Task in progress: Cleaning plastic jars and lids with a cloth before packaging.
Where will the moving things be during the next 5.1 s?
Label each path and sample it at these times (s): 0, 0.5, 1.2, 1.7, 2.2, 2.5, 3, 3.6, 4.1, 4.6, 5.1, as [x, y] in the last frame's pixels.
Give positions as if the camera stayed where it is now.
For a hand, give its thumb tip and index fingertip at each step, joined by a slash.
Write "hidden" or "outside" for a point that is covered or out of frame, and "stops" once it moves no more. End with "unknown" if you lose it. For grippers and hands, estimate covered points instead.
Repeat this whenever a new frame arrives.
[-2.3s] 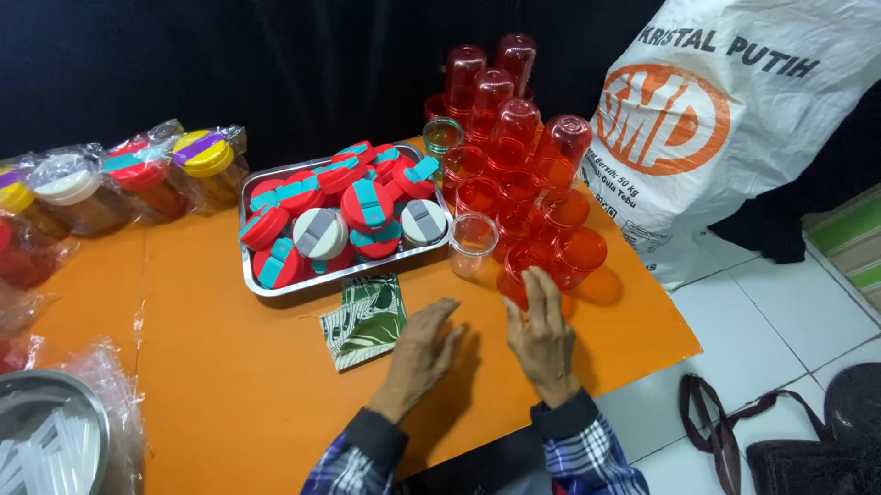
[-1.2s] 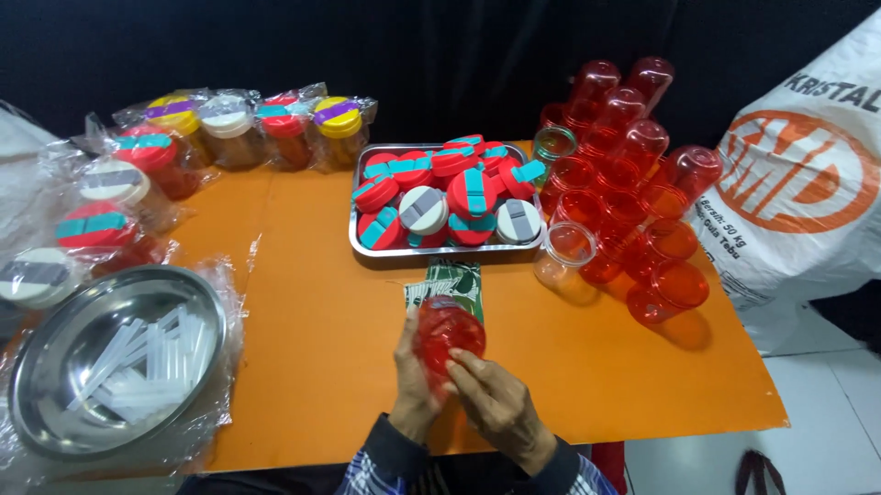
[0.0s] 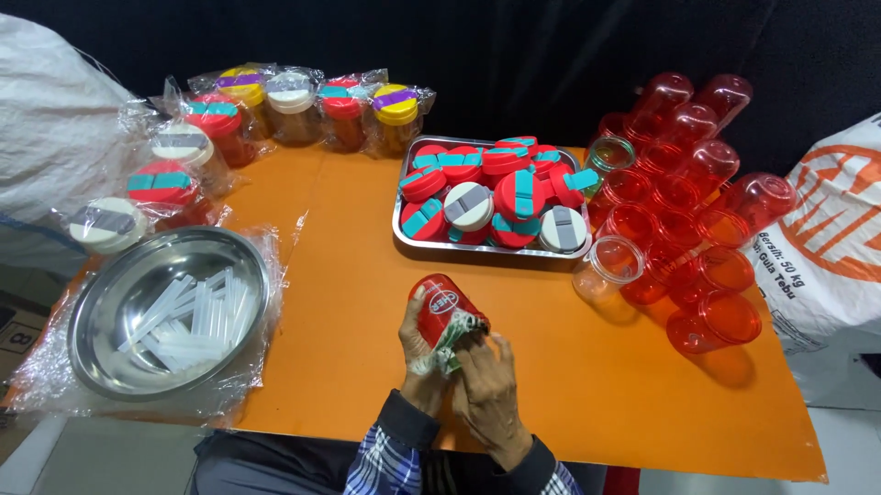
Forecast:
red translucent plastic jar: [445, 311] [459, 332] [458, 341] [457, 341] [464, 345] [470, 345] [467, 337] [444, 317] [455, 364] [458, 346] [464, 350]
green and white patterned cloth: [453, 344] [467, 351] [461, 347] [459, 349] [465, 352] [471, 353] [465, 344] [455, 366] [465, 315] [480, 309] [487, 306]
left hand: [420, 292]/[443, 292] [431, 302]/[465, 311] [421, 307]/[441, 316] [437, 315]/[438, 316] [436, 316]/[442, 328] [428, 322]/[443, 307] [441, 316]/[466, 331] [421, 302]/[452, 305] [454, 331]/[477, 315] [455, 327]/[467, 307] [450, 317]/[475, 311]
right hand: [463, 370]/[454, 351] [432, 401]/[444, 345] [532, 359]/[445, 333] [516, 358]/[430, 336] [481, 366]/[440, 347] [454, 409]/[442, 337] [487, 358]/[459, 340] [459, 382]/[447, 379] [463, 347]/[452, 317] [484, 350]/[475, 318] [488, 347]/[482, 315]

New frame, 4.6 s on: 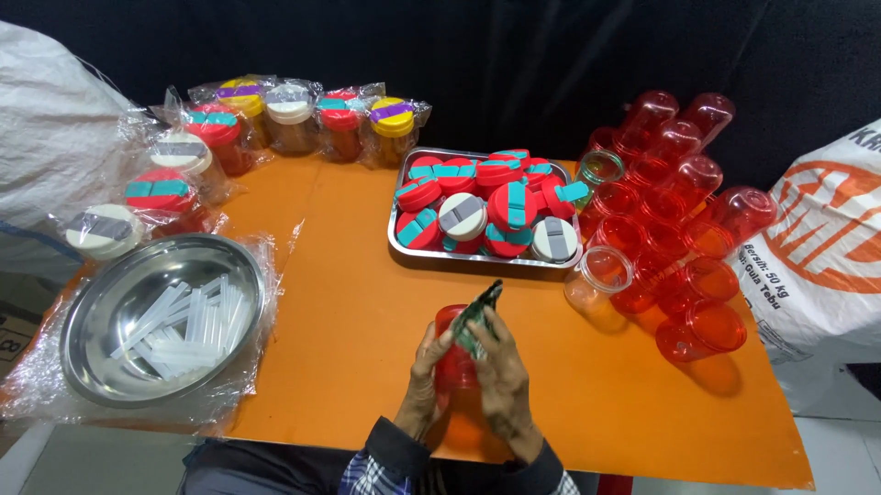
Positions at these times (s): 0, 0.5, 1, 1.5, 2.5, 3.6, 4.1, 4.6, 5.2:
red translucent plastic jar: [454, 352] [461, 356] [454, 352] [452, 342] [446, 312] [468, 311] [483, 298] [483, 292] [486, 290]
green and white patterned cloth: [476, 316] [490, 313] [476, 312] [478, 311] [542, 370] [541, 356] stops
left hand: [451, 334]/[463, 315] [447, 324]/[471, 318] [450, 325]/[465, 317] [457, 326]/[468, 308] [424, 305]/[438, 298] [435, 295]/[469, 303] [476, 333]/[458, 279] [482, 324]/[470, 274] [444, 275]/[452, 257]
right hand: [479, 356]/[471, 325] [484, 353]/[478, 322] [474, 361]/[471, 329] [480, 362]/[481, 326] [553, 359]/[560, 360] [457, 333]/[500, 281] [474, 315]/[510, 268] [470, 313]/[505, 262] [497, 227]/[529, 179]

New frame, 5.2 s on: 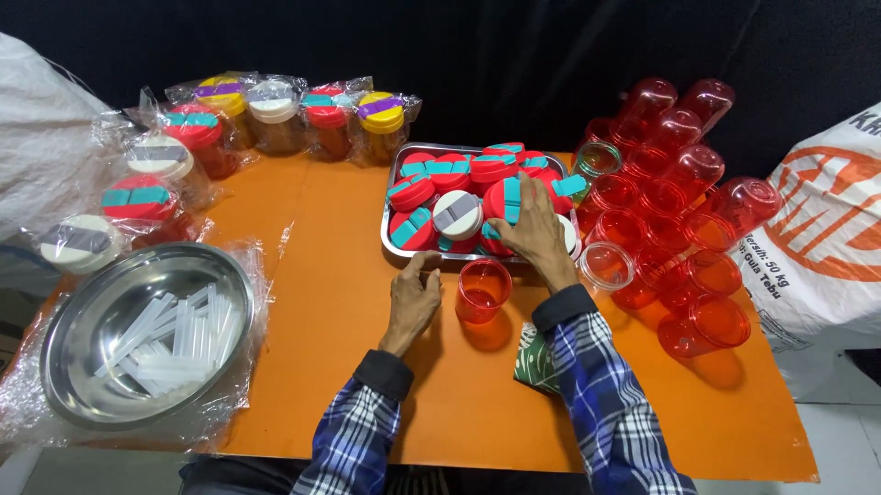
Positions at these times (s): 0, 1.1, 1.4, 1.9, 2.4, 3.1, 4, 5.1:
green and white patterned cloth: [534, 360] [534, 360] [534, 360] [534, 360] [548, 359] [367, 354] [295, 359] [318, 340]
red lid with teal tabs: [507, 201] [530, 206] [477, 325] [433, 348] [401, 316] [401, 317] [389, 310] [373, 305]
left hand: [435, 274]/[443, 256] [432, 265]/[434, 253] [412, 290]/[436, 281] [403, 312]/[423, 357] [369, 289]/[407, 288] [375, 287]/[415, 293] [379, 304]/[419, 304] [350, 288]/[383, 297]
right hand: [488, 223]/[519, 173] [504, 216]/[547, 184] [523, 307]/[483, 301] [479, 326]/[411, 347] [515, 381]/[552, 342] [453, 350]/[439, 332] [376, 353]/[379, 306] [372, 365]/[386, 310]

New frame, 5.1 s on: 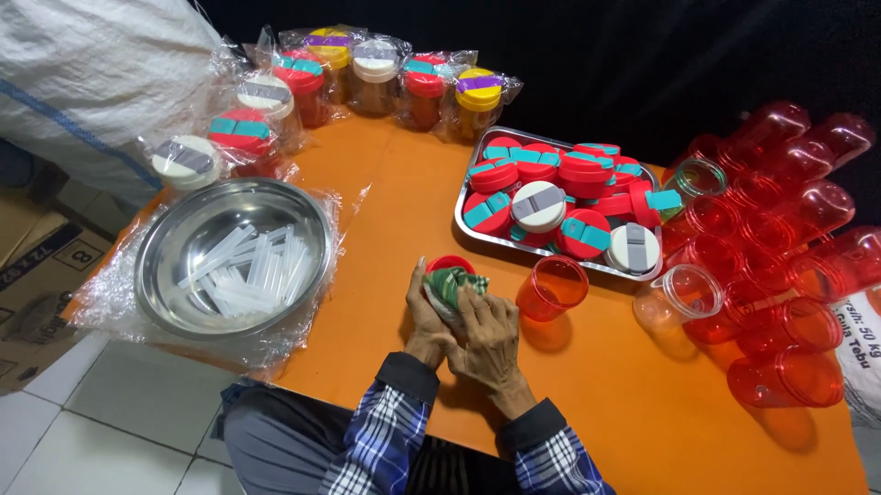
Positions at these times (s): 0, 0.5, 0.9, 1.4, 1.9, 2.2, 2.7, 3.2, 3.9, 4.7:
green and white patterned cloth: [454, 290] [462, 287] [439, 288] [465, 287] [470, 281] [482, 285] [481, 294] [487, 299] [477, 296] [545, 354]
red lid with teal tabs: [449, 279] [458, 286] [454, 280] [450, 287] [460, 278] [471, 282] [476, 283] [476, 291] [467, 298] [483, 293]
left hand: [428, 257]/[458, 273] [456, 260]/[476, 274] [435, 257]/[460, 275] [436, 263]/[460, 263] [439, 265]/[473, 267] [468, 275]/[472, 257] [468, 271]/[483, 257] [481, 288]/[472, 266] [458, 277]/[481, 273] [480, 283]/[465, 270]
right hand: [435, 337]/[456, 287] [446, 331]/[465, 279] [437, 338]/[452, 311] [447, 321]/[469, 287] [444, 315]/[452, 289] [458, 301]/[475, 288] [470, 296]/[481, 282] [486, 296]/[471, 314] [471, 303]/[486, 300] [555, 336]/[610, 315]

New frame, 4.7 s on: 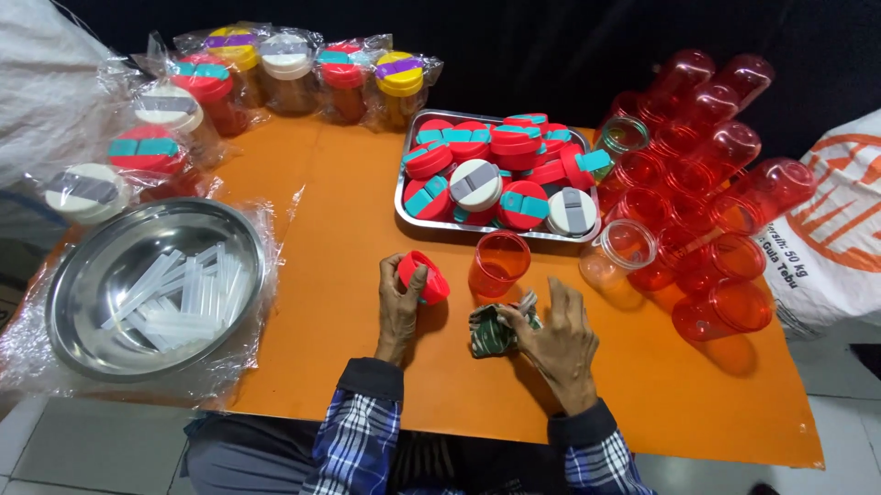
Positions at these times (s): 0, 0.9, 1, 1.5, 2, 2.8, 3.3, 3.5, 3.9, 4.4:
red translucent plastic jar: [498, 264] [541, 267] stops
green and white patterned cloth: [497, 327] [497, 327] [497, 327] [497, 327] [517, 326] [528, 333] stops
red lid with teal tabs: [423, 278] [443, 277] [444, 276] [451, 273] stops
round steel bowl of straws: [157, 289] [157, 289] [157, 289] [157, 289] [157, 289] [157, 289] [162, 289] [182, 272] [314, 235] [342, 265]
left hand: [423, 268]/[408, 258] [469, 295]/[430, 257] [470, 296]/[428, 255] [471, 295]/[437, 252] [468, 292]/[437, 252] [235, 287]/[286, 285] [252, 290]/[284, 286] [277, 294]/[307, 292] [354, 300]/[384, 310] [356, 327]/[379, 335]
right hand: [504, 308]/[553, 278] [516, 276]/[576, 241] [514, 277]/[574, 242] [519, 282]/[573, 255] [445, 349]/[465, 326] [331, 283]/[329, 292] [345, 277]/[342, 287] [358, 265]/[350, 273] [380, 236]/[385, 221] [364, 267]/[374, 248]

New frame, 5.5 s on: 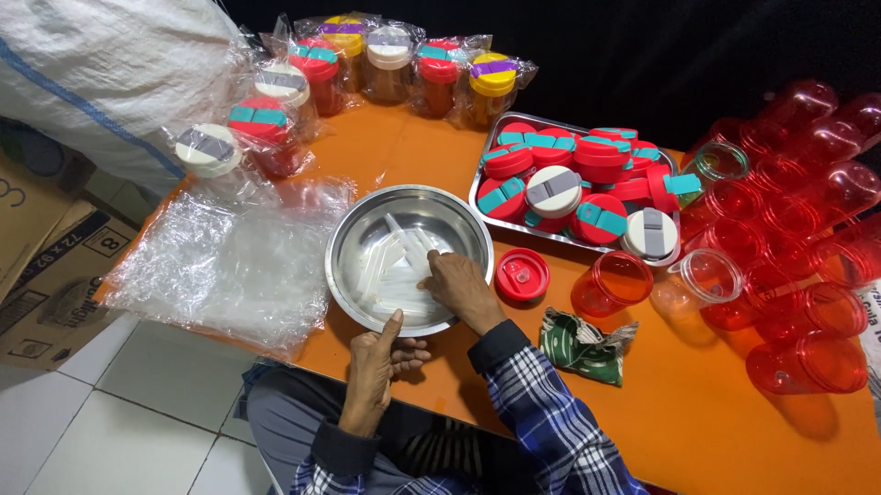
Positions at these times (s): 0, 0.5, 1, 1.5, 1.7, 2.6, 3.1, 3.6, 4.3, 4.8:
red lid with teal tabs: [520, 275] [520, 275] [520, 275] [520, 275] [520, 275] [525, 282] [519, 295] stops
translucent plastic straw: hidden hidden hidden [496, 251] [529, 288] [556, 331] [529, 279] stops
left hand: [401, 313]/[419, 340] [394, 312]/[403, 331] [398, 311]/[399, 343] [478, 348]/[473, 365] [511, 335]/[506, 308] [544, 305]/[518, 255] [531, 322]/[523, 269] [531, 322]/[515, 263] [537, 320]/[526, 271] [523, 299]/[527, 284]
right hand: [423, 285]/[438, 271] [415, 281]/[438, 276] [425, 270]/[434, 277] [506, 271]/[508, 264] [539, 310]/[543, 303] [568, 342]/[572, 331] [525, 291]/[523, 283] stops

